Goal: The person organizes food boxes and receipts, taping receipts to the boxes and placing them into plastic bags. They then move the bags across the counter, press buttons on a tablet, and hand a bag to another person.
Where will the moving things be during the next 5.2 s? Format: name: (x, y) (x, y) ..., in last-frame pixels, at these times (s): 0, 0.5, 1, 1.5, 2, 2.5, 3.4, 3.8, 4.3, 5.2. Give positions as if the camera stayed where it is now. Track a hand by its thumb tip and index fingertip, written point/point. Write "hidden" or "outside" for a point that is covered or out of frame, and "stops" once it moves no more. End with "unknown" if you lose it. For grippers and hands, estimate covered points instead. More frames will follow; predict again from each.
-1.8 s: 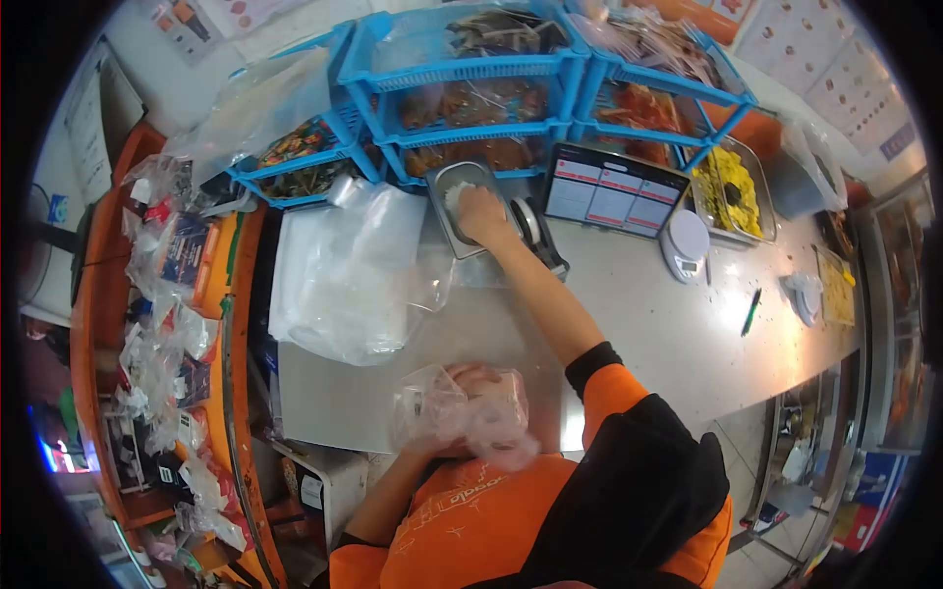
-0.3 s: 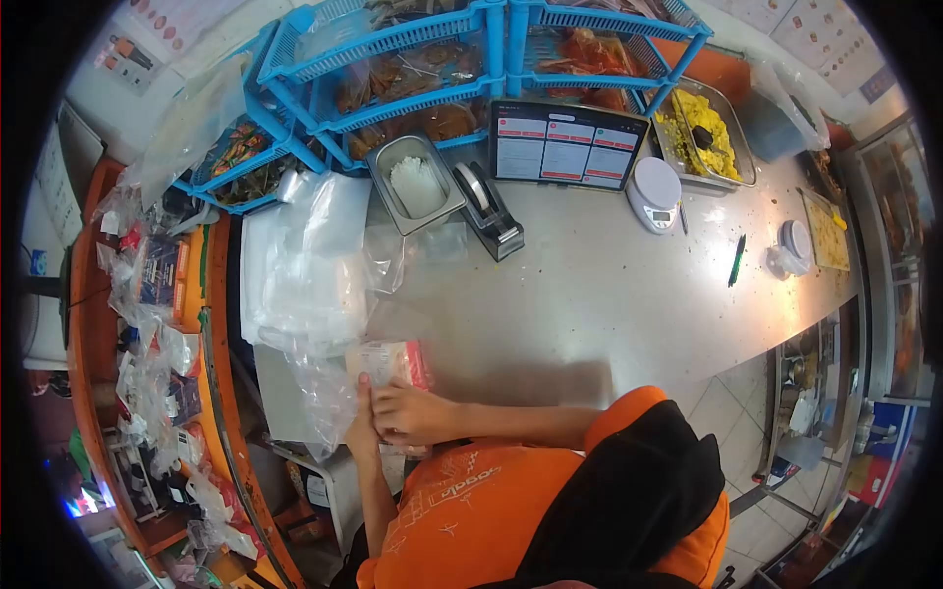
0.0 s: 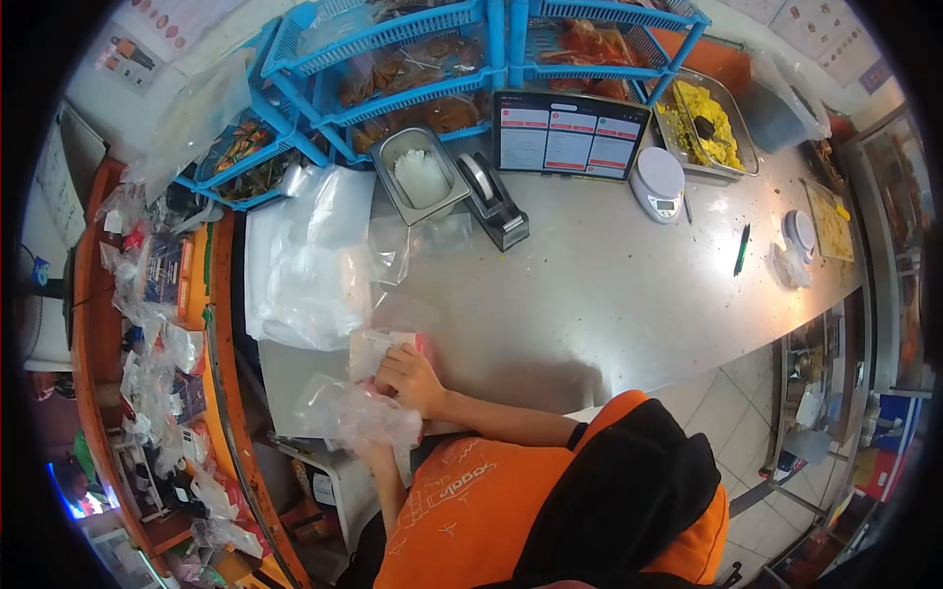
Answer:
bagged red and cream food box: (386, 380) (391, 387) (392, 386) (391, 389) (390, 386) (390, 386) (395, 387) (395, 386) (394, 384) (375, 435)
left hand: (363, 401)/(350, 386) (371, 391)/(368, 381) (368, 383)/(366, 376) (375, 389)/(372, 379) (370, 385)/(363, 378) (369, 386)/(366, 386) (376, 389)/(365, 378) (374, 401)/(363, 382) (377, 394)/(365, 372) (363, 441)/(351, 412)
right hand: (381, 391)/(381, 382) (381, 391)/(387, 375) (379, 393)/(384, 363) (380, 391)/(383, 362) (381, 393)/(382, 363) (380, 389)/(376, 365) (533, 242)/(530, 220) (597, 168)/(599, 134) (589, 187)/(584, 149) (379, 406)/(367, 384)

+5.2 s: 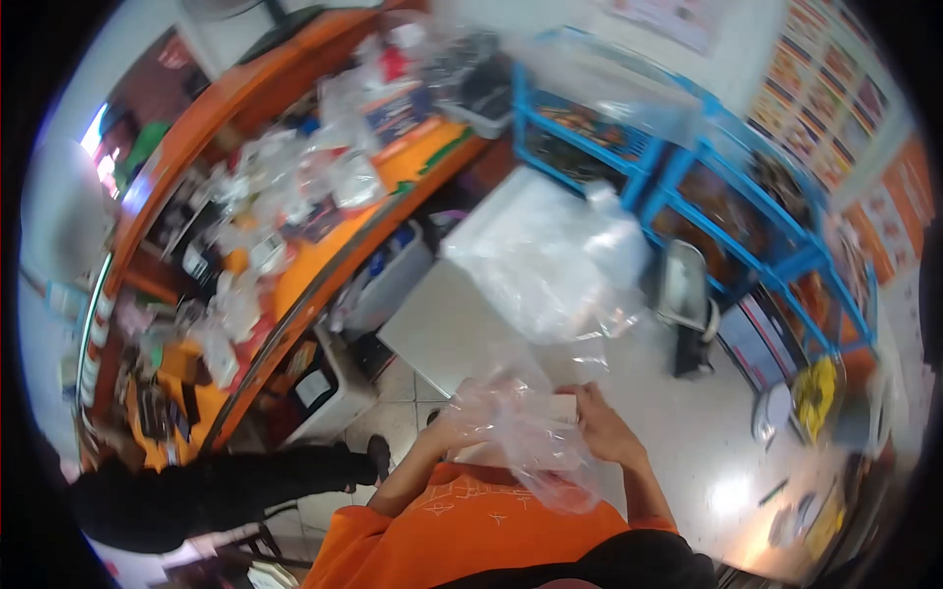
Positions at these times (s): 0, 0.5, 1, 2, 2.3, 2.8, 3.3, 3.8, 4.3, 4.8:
bagged red and cream food box: (523, 427) (345, 249) (330, 164) stops
long printed paper receipt: hidden (149, 262) (175, 249) (187, 251) (183, 240) (145, 247) (138, 247) (151, 257) (157, 246) (160, 251)
left hand: (496, 420)/(500, 390) (251, 364)/(233, 345) (191, 262)/(185, 264) (214, 270)/(195, 260) (197, 258)/(195, 257) (169, 261)/(169, 260) (152, 257)/(154, 256) (153, 285)/(154, 285) (153, 273)/(155, 275) (153, 276)/(155, 280)
right hand: (567, 414)/(566, 390) (381, 246)/(390, 235) (351, 167)/(366, 149) (212, 235)/(209, 231) (221, 256)/(214, 243) (225, 210)/(234, 205) (217, 252)/(209, 248) (299, 128)/(302, 114) (335, 142)/(332, 126) (315, 156)/(315, 140)

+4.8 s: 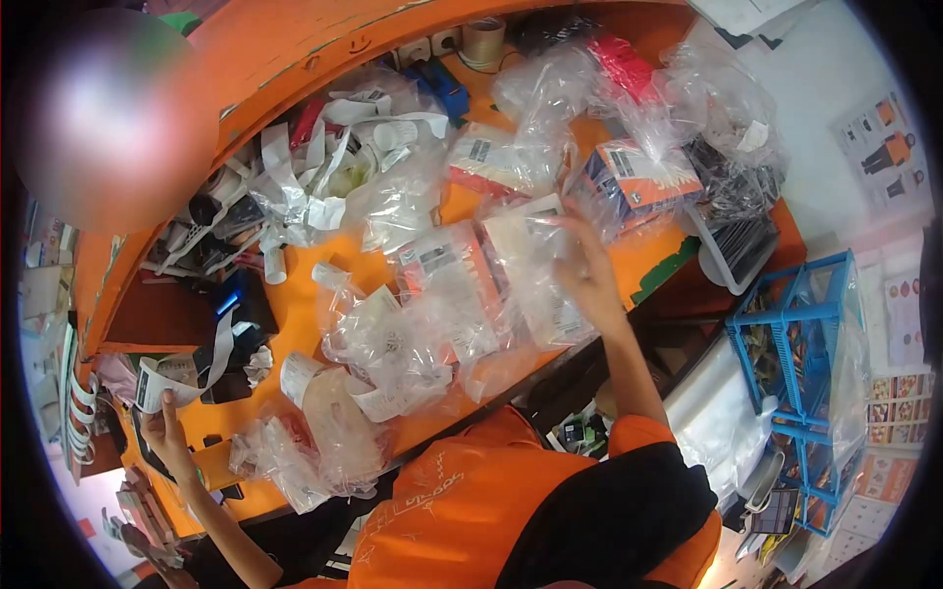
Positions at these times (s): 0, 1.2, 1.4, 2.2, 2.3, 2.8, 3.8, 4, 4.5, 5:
bagged red and cream food box: (538, 272) (565, 264) stops
long printed paper receipt: (174, 383) (174, 410) (178, 422) (162, 420) (155, 429) (138, 456) (154, 482) (159, 479) (176, 420) (177, 417)
bagged cream and red box with receipt: (497, 161) (497, 161) (497, 161) (497, 161) (497, 161) (497, 161) (497, 161) (497, 161) (530, 232) (530, 234)
bagged orange and navy food box: (641, 180) (641, 180) (641, 180) (641, 180) (641, 180) (641, 180) (641, 180) (641, 180) (641, 180) (624, 230)
left hand: (164, 394)/(165, 387) (159, 419)/(158, 411) (162, 428)/(160, 420) (143, 429)/(142, 422) (137, 436)/(136, 429) (130, 471)/(127, 460) (149, 496)/(149, 486) (145, 492)/(143, 480) (141, 445)/(141, 433) (149, 441)/(142, 427)
right hand: (548, 271)/(549, 227) (448, 337)/(433, 275) (453, 347)/(444, 300) (449, 327)/(428, 289) (447, 312)/(424, 275) (394, 366)/(380, 363) (391, 463)/(368, 454) (560, 255)/(609, 220) (603, 197)/(607, 165) (634, 249)/(664, 229)

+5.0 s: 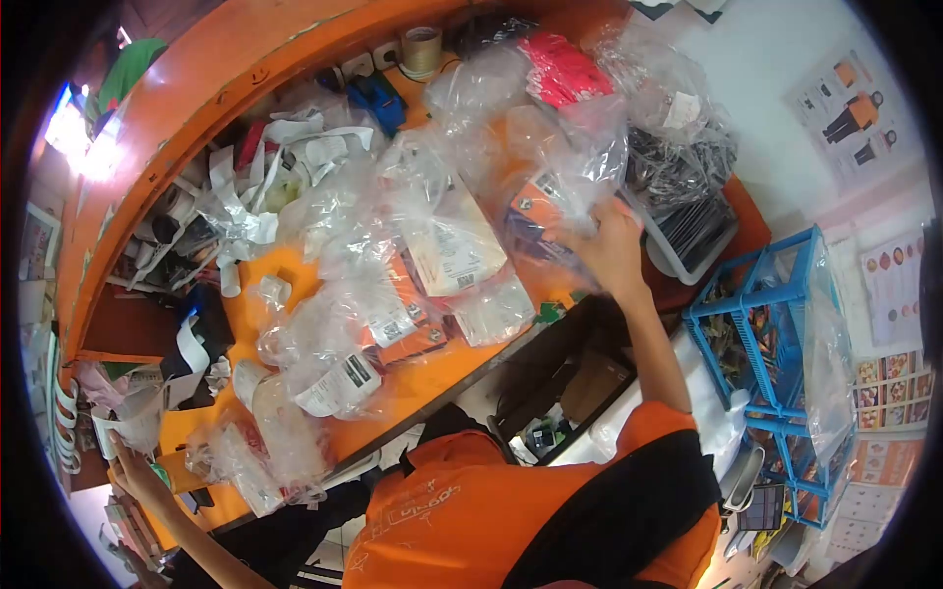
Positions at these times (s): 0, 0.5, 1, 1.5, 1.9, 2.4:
long printed paper receipt: (143, 420) (163, 413) (158, 421) (157, 419) (161, 409) (142, 441)
bagged orange and navy food box: (551, 224) (579, 264) (560, 282) (557, 287) (558, 289) (567, 286)
left hand: (118, 439)/(113, 427) (118, 433)/(107, 414) (103, 438)/(97, 429) (103, 433)/(96, 419) (101, 428)/(93, 411) unknown
right hand: (549, 241)/(585, 217) (613, 233)/(620, 218) (592, 252)/(606, 240) (584, 262)/(601, 236) (587, 261)/(604, 239) (591, 260)/(608, 243)

